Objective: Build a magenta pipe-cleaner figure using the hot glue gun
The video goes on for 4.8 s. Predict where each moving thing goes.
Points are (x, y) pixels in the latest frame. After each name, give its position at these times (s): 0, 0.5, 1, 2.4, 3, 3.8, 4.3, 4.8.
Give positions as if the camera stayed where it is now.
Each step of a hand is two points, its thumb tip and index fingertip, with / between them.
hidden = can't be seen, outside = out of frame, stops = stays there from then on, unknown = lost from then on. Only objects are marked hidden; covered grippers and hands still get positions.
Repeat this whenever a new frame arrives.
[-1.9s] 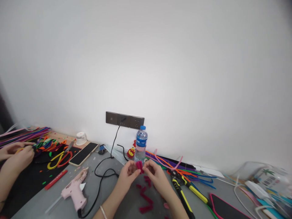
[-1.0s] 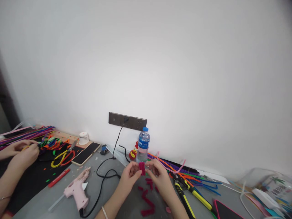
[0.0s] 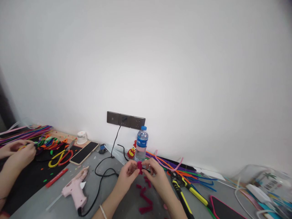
magenta pipe-cleaner figure: (140, 167) (140, 167) (139, 166) (141, 170) (153, 160) (139, 165) stops
left hand: (142, 169)/(139, 169) (139, 166)/(138, 169) (142, 169)/(140, 168) (139, 171)/(138, 161) (131, 159)/(126, 150) (139, 168)/(138, 165) stops
right hand: (144, 169)/(141, 166) (144, 170)/(141, 167) (142, 172)/(146, 169) (142, 172)/(144, 170) (153, 160)/(156, 161) (140, 169)/(144, 168) (148, 162)/(148, 167) (102, 200)/(99, 196)

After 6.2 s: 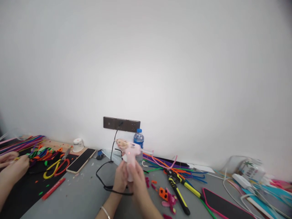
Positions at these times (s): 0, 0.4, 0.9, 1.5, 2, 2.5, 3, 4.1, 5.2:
magenta pipe-cleaner figure: hidden (130, 162) (129, 163) (132, 165) (134, 167) (130, 164) stops
pink hot glue gun: (131, 153) (155, 163) (155, 164) (152, 165) (152, 166) (147, 168) stops
left hand: (132, 165)/(130, 164) (132, 164)/(129, 162) (132, 164)/(130, 163) (135, 167)/(132, 165) (137, 169)/(135, 167) (134, 166)/(132, 165) stops
right hand: (129, 164)/(124, 165) (153, 164)/(145, 164) (153, 167)/(143, 167) (151, 170)/(142, 171) (151, 170)/(142, 171) (147, 172)/(140, 176) (145, 173)/(139, 178) stops

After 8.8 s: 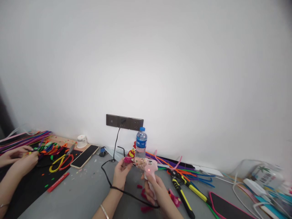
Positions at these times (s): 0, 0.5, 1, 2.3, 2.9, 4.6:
pink hot glue gun: (149, 167) (149, 167) (149, 167) (149, 168) (149, 167) (79, 172)
right hand: (148, 172)/(141, 178) (148, 172)/(143, 180) (146, 173)/(144, 180) (147, 173)/(145, 181) (147, 173)/(147, 181) (89, 194)/(93, 182)

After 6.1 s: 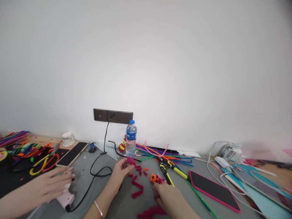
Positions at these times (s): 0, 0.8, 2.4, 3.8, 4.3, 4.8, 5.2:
magenta pipe-cleaner figure: (131, 161) (128, 158) (128, 156) stops
short magenta pipe-cleaner piece: hidden hidden hidden (149, 187) (135, 148) (133, 151) (133, 153)
left hand: (136, 165)/(134, 163) (131, 161)/(131, 158) (131, 160)/(130, 157) stops
right hand: (163, 200)/(155, 195) (137, 151)/(137, 151) unknown

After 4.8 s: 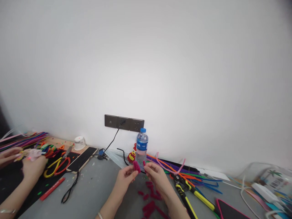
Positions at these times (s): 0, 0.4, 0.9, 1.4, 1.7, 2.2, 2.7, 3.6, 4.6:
short magenta pipe-cleaner piece: (144, 164) (144, 165) (143, 167) (142, 174) (139, 185) (138, 179) (145, 167) (141, 170) (141, 171)
left hand: (139, 171)/(139, 168) (141, 172)/(141, 169) (142, 173)/(142, 169) (142, 174)/(142, 170) (139, 170)/(139, 168) (138, 169)/(138, 167) (140, 172)/(140, 169) (141, 174)/(142, 172) (140, 175)/(142, 174)
right hand: (144, 166)/(146, 170) (143, 166)/(145, 170) (143, 167)/(145, 172) (143, 168)/(146, 174) (144, 172)/(146, 176) (143, 180)/(140, 182) (146, 167)/(146, 172) (142, 168)/(144, 173) (142, 168)/(144, 174)

